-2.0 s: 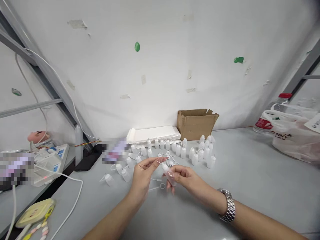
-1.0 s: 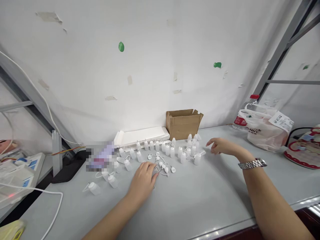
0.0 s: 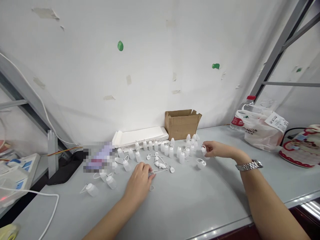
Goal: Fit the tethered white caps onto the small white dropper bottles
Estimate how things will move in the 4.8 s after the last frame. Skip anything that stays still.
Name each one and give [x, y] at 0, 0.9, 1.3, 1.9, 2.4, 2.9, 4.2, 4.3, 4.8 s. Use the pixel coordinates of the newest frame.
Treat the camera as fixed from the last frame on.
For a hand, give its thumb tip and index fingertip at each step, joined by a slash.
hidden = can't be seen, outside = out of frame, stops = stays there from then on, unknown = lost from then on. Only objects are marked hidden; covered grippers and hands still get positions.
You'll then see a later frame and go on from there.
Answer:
small white dropper bottle: [202, 164] [202, 164] [204, 175] [188, 163] stops
small white dropper bottle: [173, 142] [173, 142] [173, 142] [173, 142] [173, 143] [159, 169] [154, 172] [154, 172] [157, 169]
white plastic tether with ring: [159, 171] [160, 172] [158, 170] [156, 170] [160, 168] [152, 172] [157, 162] [154, 162] [153, 162]
left hand: [151, 174]/[152, 174] [151, 174]/[154, 172] [150, 171]/[152, 173] [148, 170]/[151, 168] [155, 169]/[155, 165] [146, 162]/[148, 162] [151, 162]/[154, 160] [150, 161]/[155, 160] [152, 163]/[154, 162]
right hand: [207, 156]/[205, 154] [213, 164]/[207, 152] [207, 176]/[205, 175] [195, 155]/[193, 148] [170, 141]/[173, 141] [165, 168]/[165, 166] [150, 178]/[157, 184] [151, 177]/[157, 183] [154, 172]/[154, 172]

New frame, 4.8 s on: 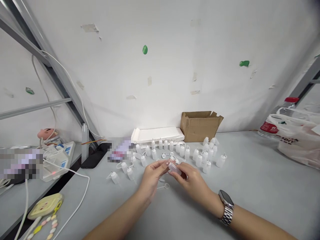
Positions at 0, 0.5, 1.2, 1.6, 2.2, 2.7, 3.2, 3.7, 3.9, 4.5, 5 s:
left hand: [170, 162]/[171, 161] [169, 160]/[172, 158] [170, 161]/[171, 157] [169, 162]/[172, 158] [168, 159]/[173, 158] [171, 163]/[180, 167] [168, 158]/[174, 156] [168, 159]/[173, 158] [168, 160]/[175, 161] [162, 153]/[170, 152] [169, 160]/[176, 162]
right hand: [171, 171]/[171, 170] [171, 169]/[169, 169] [174, 164]/[180, 179] [175, 173]/[170, 163] [173, 171]/[171, 165] [173, 172]/[183, 187] [174, 173]/[172, 167] [175, 175]/[172, 169] [173, 169]/[176, 180] [178, 164]/[174, 174] [176, 170]/[175, 179]

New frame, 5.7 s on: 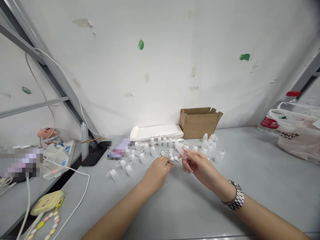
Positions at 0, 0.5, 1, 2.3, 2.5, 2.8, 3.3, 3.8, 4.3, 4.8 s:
small white dropper bottle: [181, 150] [176, 152] [170, 164] [172, 163] [172, 163] [172, 163] [171, 164] [171, 165] [181, 151] [177, 155]
white plastic tether with ring: [178, 143] [171, 157] [165, 170] [166, 170] [166, 170] [166, 169] [165, 171] [169, 171] [174, 157] [166, 157]
small white cap: hidden [162, 153] [163, 156] [166, 158] [166, 157] [166, 158] [166, 159] [166, 160] [176, 145] [170, 154]
left hand: [167, 167]/[175, 166] [163, 154]/[165, 148] [162, 153]/[162, 152] [166, 155]/[166, 154] [165, 155]/[165, 153] [165, 155]/[165, 154] [166, 156]/[165, 154] [166, 156]/[165, 151] [164, 152]/[172, 157] [162, 155]/[163, 153]
right hand: [184, 148]/[183, 162] [177, 155]/[176, 162] [169, 167]/[173, 171] [172, 164]/[173, 168] [175, 158]/[172, 175] [171, 165]/[171, 168] [170, 165]/[172, 171] [171, 166]/[174, 172] [182, 153]/[183, 153] [181, 159]/[179, 153]

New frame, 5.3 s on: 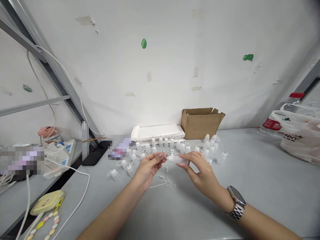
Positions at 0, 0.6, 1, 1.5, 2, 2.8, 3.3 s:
small white dropper bottle: [178, 160] [178, 161] [179, 162] [180, 158] [179, 161] [176, 169] [196, 130]
white plastic tether with ring: [166, 160] [167, 165] [167, 166] [167, 165] [167, 167] [168, 178] [199, 124]
small white cap: [170, 158] [171, 161] [172, 162] [172, 157] [171, 161] [173, 167] [198, 126]
left hand: [164, 154]/[164, 153] [168, 158]/[166, 157] [169, 158]/[169, 159] [166, 153]/[168, 159] [167, 158]/[169, 163] [173, 162]/[175, 160] [166, 156]/[170, 152]
right hand: [182, 163]/[178, 158] [187, 162]/[177, 160] [188, 161]/[179, 159] [185, 160]/[181, 155] [183, 163]/[179, 159] [173, 171]/[170, 169] [197, 129]/[199, 130]

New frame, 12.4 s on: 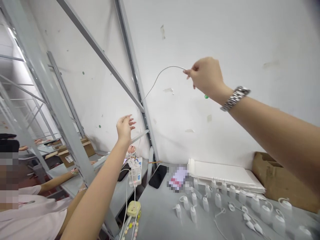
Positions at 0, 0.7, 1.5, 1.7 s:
white charging cable: [162, 71] [136, 88] [130, 89] [135, 92]
left hand: [131, 117]/[133, 115] [128, 101]/[122, 86] [126, 99]/[121, 84] [129, 101]/[128, 90]
right hand: [185, 63]/[190, 80] [148, 86]/[148, 88] [137, 93]/[135, 87] [138, 95]/[138, 91]

